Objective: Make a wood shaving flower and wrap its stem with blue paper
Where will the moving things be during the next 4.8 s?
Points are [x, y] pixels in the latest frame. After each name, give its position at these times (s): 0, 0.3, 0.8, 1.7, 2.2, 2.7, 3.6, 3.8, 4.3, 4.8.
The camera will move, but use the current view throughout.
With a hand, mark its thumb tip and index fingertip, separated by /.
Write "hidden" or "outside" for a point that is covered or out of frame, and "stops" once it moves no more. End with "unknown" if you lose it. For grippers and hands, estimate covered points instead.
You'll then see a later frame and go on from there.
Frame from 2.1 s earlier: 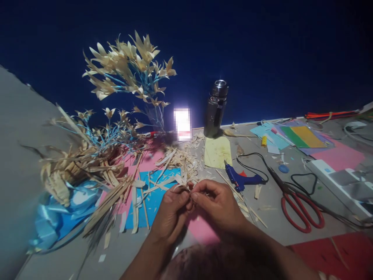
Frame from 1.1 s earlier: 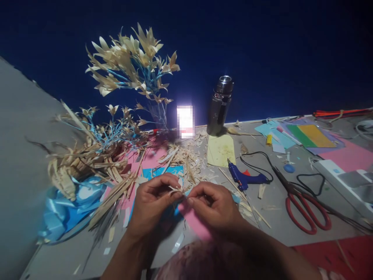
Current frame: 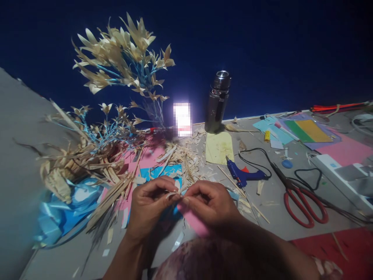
pale wood shaving flower: [178, 192] [178, 188] [181, 191] [185, 191] [183, 184] [184, 185] [187, 189] [186, 191] [189, 199] [190, 201]
left hand: [180, 195]/[174, 193] [180, 192]/[170, 170] [193, 196]/[188, 197] [193, 196]/[187, 199] [192, 191]/[185, 195] [191, 188]/[187, 190] [194, 195]/[191, 193] [194, 195]/[191, 192] [196, 196]/[195, 195] [199, 200]/[197, 210]
right hand: [184, 200]/[185, 206] [191, 198]/[190, 204] [192, 195]/[191, 201] [195, 194]/[194, 202] [197, 192]/[197, 201] [197, 190]/[193, 194] [200, 189]/[193, 195] [199, 190]/[195, 197] [199, 195]/[198, 202] [202, 197]/[200, 206]

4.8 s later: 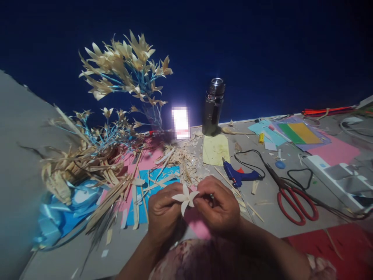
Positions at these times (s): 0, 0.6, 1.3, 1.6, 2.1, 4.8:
pale wood shaving flower: [186, 198] [188, 194] [93, 193] [126, 184] [140, 178] hidden
light blue paper strip: hidden hidden [177, 197] hidden hidden [207, 148]
blue hot glue gun: [237, 176] [237, 176] [237, 176] [237, 176] [237, 176] [225, 144]
left hand: [194, 197]/[193, 207] [196, 200]/[193, 211] [105, 197]/[97, 208] [132, 192]/[128, 195] [145, 182]/[143, 184] [207, 146]/[203, 150]
right hand: [197, 195]/[195, 202] [195, 196]/[195, 200] [187, 191]/[187, 193] [173, 199]/[176, 198] [175, 200]/[176, 198] [226, 150]/[228, 158]

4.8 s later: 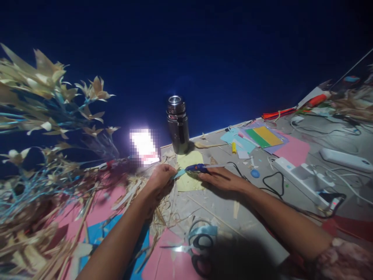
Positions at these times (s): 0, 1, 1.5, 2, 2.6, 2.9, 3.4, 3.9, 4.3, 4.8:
pale wood shaving flower: hidden hidden hidden hidden [163, 183] [166, 207] [163, 215] [159, 227] [154, 235] [155, 231]
light blue paper strip: [180, 173] [178, 175] [177, 176] [177, 176] [171, 194] [178, 218] [179, 227] [180, 231] [177, 249] [177, 250]
blue hot glue gun: [197, 169] [194, 168] [192, 170] [194, 170] [208, 197] [214, 204] stops
left hand: [180, 171]/[176, 177] [179, 172]/[175, 178] [179, 172]/[174, 178] [176, 172]/[173, 177] [170, 194]/[164, 197] [177, 217]/[172, 223] [165, 224]/[170, 224] [166, 237]/[163, 244] [161, 248]/[159, 248] [166, 241]/[157, 246]
right hand: [199, 176]/[203, 184] [195, 174]/[196, 181] [194, 175]/[198, 184] [196, 177]/[198, 182] [211, 197]/[206, 197] [177, 213]/[179, 212] [187, 218]/[180, 225] [181, 227]/[183, 231] [176, 235]/[176, 235] [176, 239]/[168, 239]

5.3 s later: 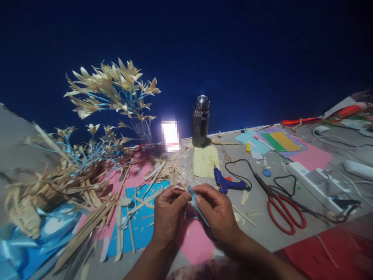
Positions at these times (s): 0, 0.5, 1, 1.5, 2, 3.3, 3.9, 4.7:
pale wood shaving flower: [183, 187] [185, 190] [186, 193] [186, 194] [193, 180] [188, 181] [178, 198] [178, 199]
light blue paper strip: [197, 205] [200, 208] [197, 204] [196, 206] [201, 185] [198, 199] [188, 207] [186, 207]
left hand: [191, 192]/[185, 198] [195, 196]/[185, 192] [198, 199]/[187, 199] [198, 201]/[189, 201] [202, 217]/[195, 230] [176, 202]/[177, 204] [185, 204]/[173, 187] [186, 202]/[172, 189]
right hand: [196, 198]/[189, 194] [198, 200]/[191, 196] [201, 202]/[189, 198] [198, 199]/[196, 203] [206, 187]/[205, 191] [194, 193]/[196, 197] [189, 204]/[190, 209] [191, 208]/[183, 210]

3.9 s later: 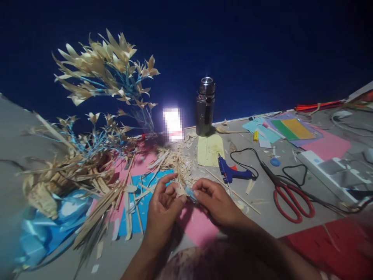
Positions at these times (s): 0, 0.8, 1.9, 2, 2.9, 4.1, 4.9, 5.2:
pale wood shaving flower: [181, 187] [181, 187] [190, 202] [192, 203] [190, 196] [197, 210] [210, 229] [213, 233]
left hand: [188, 193]/[176, 176] [189, 191]/[175, 178] [195, 203]/[176, 181] [197, 204]/[179, 181] [196, 202]/[198, 201] [200, 207]/[205, 212] [212, 223]/[221, 235] [215, 224]/[227, 233]
right hand: [192, 192]/[194, 197] [195, 197]/[186, 198] [196, 198]/[194, 202] [198, 199]/[195, 202] [202, 192]/[201, 196] [204, 204]/[203, 206] [210, 220]/[210, 219] [210, 223]/[213, 222]

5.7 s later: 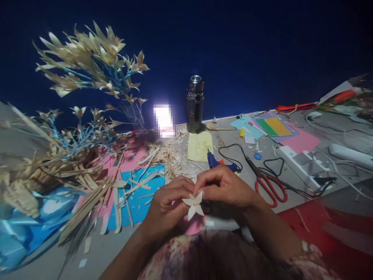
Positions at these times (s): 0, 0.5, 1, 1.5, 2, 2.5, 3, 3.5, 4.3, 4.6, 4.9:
pale wood shaving flower: [194, 205] [180, 178] [178, 176] [179, 174] [184, 165] [185, 158] [186, 158] [180, 161] [177, 157] [167, 165] [165, 166]
light blue paper strip: hidden [183, 188] [182, 186] [185, 184] [187, 183] [188, 175] [188, 176] [186, 178] [182, 173] [174, 184] [172, 185]
left hand: [198, 200]/[201, 209] [181, 181]/[183, 185] [179, 180]/[179, 183] [184, 179]/[182, 189] [183, 175]/[182, 177] [174, 171]/[171, 190] [180, 177]/[180, 181] [168, 168]/[166, 191] [174, 171]/[173, 182] [171, 172]/[167, 178] [169, 173]/[164, 175]
right hand: [195, 197]/[193, 200] [183, 195]/[185, 186] [185, 184]/[181, 184] [181, 185]/[184, 187] [185, 178]/[188, 186] [187, 175]/[191, 183] [188, 172]/[188, 181] [183, 172]/[183, 182] [179, 169]/[182, 181] [171, 182]/[174, 190] [167, 187]/[170, 188]

